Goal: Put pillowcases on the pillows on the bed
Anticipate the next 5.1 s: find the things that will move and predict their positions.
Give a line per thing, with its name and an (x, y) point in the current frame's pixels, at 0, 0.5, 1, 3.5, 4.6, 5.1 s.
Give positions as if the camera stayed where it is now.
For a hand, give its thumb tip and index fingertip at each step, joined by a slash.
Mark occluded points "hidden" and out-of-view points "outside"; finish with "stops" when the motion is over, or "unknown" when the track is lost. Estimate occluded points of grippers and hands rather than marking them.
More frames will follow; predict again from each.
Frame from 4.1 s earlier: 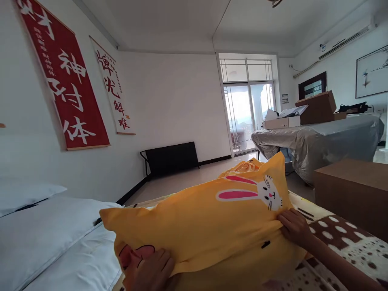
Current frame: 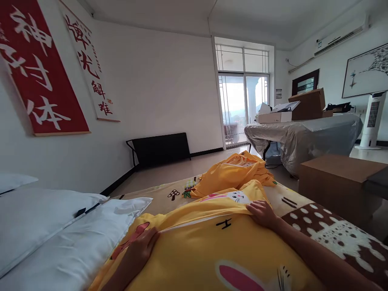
pillow in yellow rabbit pillowcase: (200, 247) (201, 248) (194, 234) (199, 241) (200, 237) (199, 237)
right hand: (250, 211)/(248, 213) (242, 210)/(246, 209) (245, 204)/(239, 205) (250, 193)/(244, 192) (250, 196)/(243, 192) (248, 198)/(242, 196)

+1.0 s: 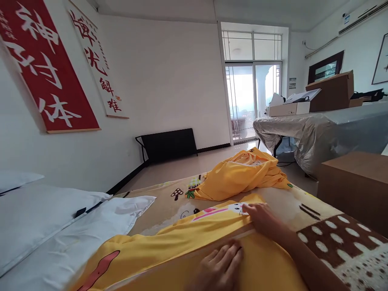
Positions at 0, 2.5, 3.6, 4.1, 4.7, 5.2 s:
pillow in yellow rabbit pillowcase: (191, 255) (199, 258) (199, 254) (199, 255) (201, 258) (201, 258)
right hand: (255, 217)/(247, 216) (261, 202)/(254, 199) (261, 205)/(253, 199) (259, 209)/(251, 205) (260, 207)/(251, 202) (260, 204)/(253, 199)

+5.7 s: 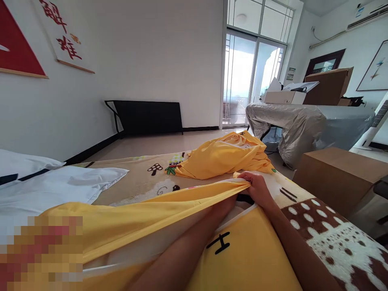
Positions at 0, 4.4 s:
pillow in yellow rabbit pillowcase: (173, 238) (100, 282)
left hand: (239, 184)/(239, 184) (195, 110)/(154, 111)
right hand: (244, 188)/(236, 182) (253, 192)/(240, 178)

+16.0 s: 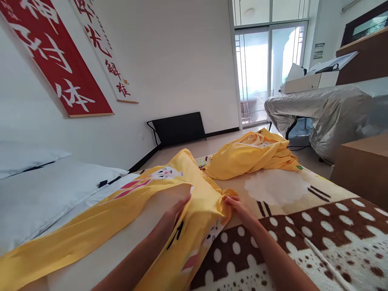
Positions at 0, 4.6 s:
pillow in yellow rabbit pillowcase: (145, 226) (161, 191)
left hand: (199, 200)/(210, 207) (64, 200)/(105, 169)
right hand: (225, 199)/(223, 202) (227, 175)/(226, 162)

